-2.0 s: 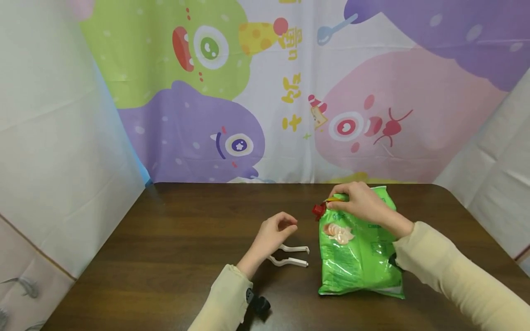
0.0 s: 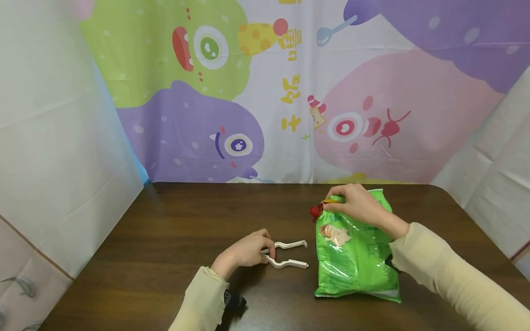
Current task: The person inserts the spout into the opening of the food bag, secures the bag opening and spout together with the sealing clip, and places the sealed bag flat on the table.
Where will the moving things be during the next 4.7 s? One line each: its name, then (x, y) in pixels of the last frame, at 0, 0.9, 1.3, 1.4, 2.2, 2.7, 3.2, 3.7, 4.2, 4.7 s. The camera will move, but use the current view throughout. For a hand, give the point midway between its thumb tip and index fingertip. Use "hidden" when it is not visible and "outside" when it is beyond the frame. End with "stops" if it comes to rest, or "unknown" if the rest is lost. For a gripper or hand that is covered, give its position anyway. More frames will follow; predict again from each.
green snack bag: (357, 248) (354, 246) (347, 244) (346, 244) (341, 242) (338, 241) (337, 241) (340, 241) (335, 239) (334, 236)
white sealing clip: (287, 255) (288, 227) (297, 222) (298, 221) (312, 208) (315, 200) (316, 198) (318, 199) (316, 198) (311, 198)
red spout: (316, 211) (315, 208) (313, 202) (313, 203) (309, 201) (307, 201) (305, 200) (307, 200) (304, 199) (300, 199)
left hand: (267, 255) (271, 232) (280, 228) (282, 227) (295, 219) (298, 213) (295, 210) (298, 212) (295, 209) (290, 209)
right hand: (319, 204) (318, 201) (315, 197) (315, 196) (313, 194) (313, 194) (312, 195) (314, 194) (311, 193) (307, 189)

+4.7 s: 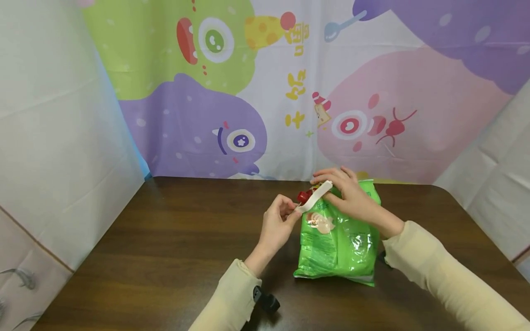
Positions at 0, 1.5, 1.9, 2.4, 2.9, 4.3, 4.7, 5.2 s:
green snack bag: (337, 234) (331, 236) (331, 236) (329, 233) (324, 229) (313, 225) (313, 228) (313, 231)
white sealing clip: (315, 196) (312, 194) (311, 195) (307, 193) (298, 191) (287, 189) (287, 192) (289, 197)
red spout: (304, 197) (301, 196) (301, 197) (296, 196) (287, 195) (277, 193) (278, 194) (282, 197)
left hand: (293, 207) (292, 210) (292, 211) (289, 211) (283, 209) (275, 203) (280, 207) (282, 215)
right hand: (311, 187) (314, 178) (314, 178) (317, 178) (337, 185) (321, 227) stops

